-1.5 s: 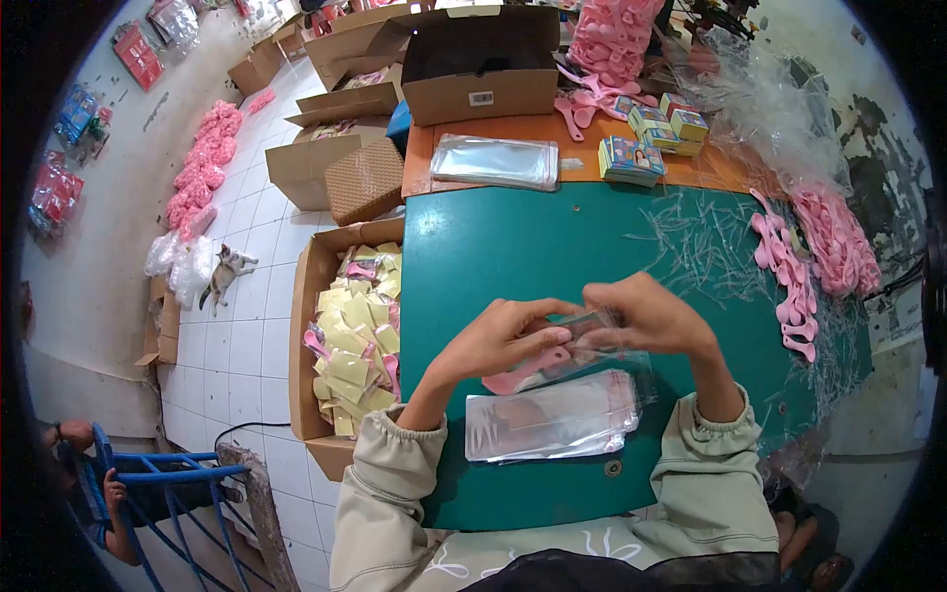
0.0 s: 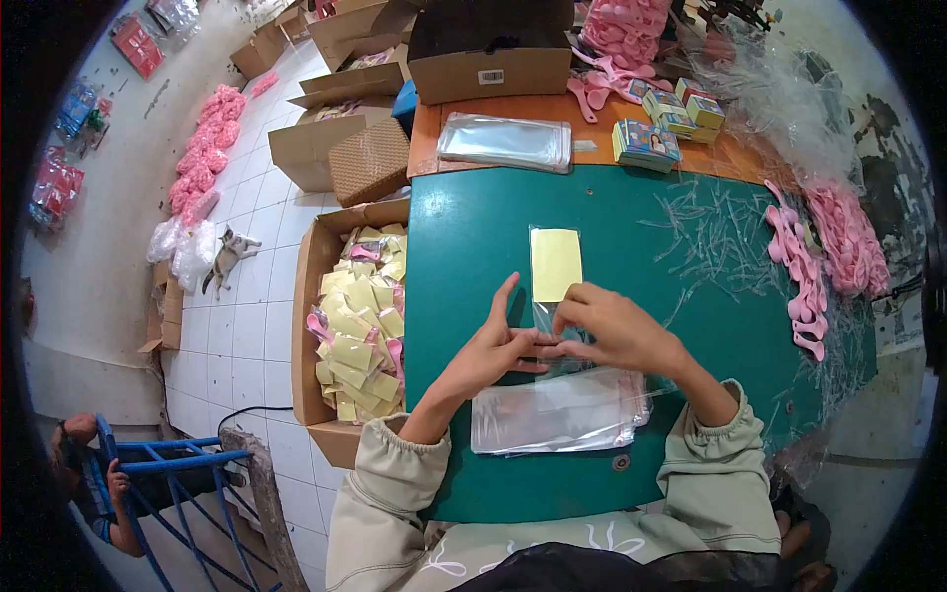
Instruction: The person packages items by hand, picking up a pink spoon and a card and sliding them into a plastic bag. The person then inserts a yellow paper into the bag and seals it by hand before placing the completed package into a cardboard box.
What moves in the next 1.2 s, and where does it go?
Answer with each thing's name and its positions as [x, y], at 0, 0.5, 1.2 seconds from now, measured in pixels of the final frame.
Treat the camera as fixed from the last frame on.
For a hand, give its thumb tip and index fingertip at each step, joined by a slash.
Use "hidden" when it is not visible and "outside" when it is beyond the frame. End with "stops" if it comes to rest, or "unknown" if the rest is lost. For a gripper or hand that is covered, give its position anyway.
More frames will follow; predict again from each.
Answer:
left hand: [533, 330]/[513, 280] [531, 324]/[511, 285] [535, 316]/[555, 311]
right hand: [566, 350]/[567, 330] [550, 353]/[553, 342] [644, 314]/[647, 261]

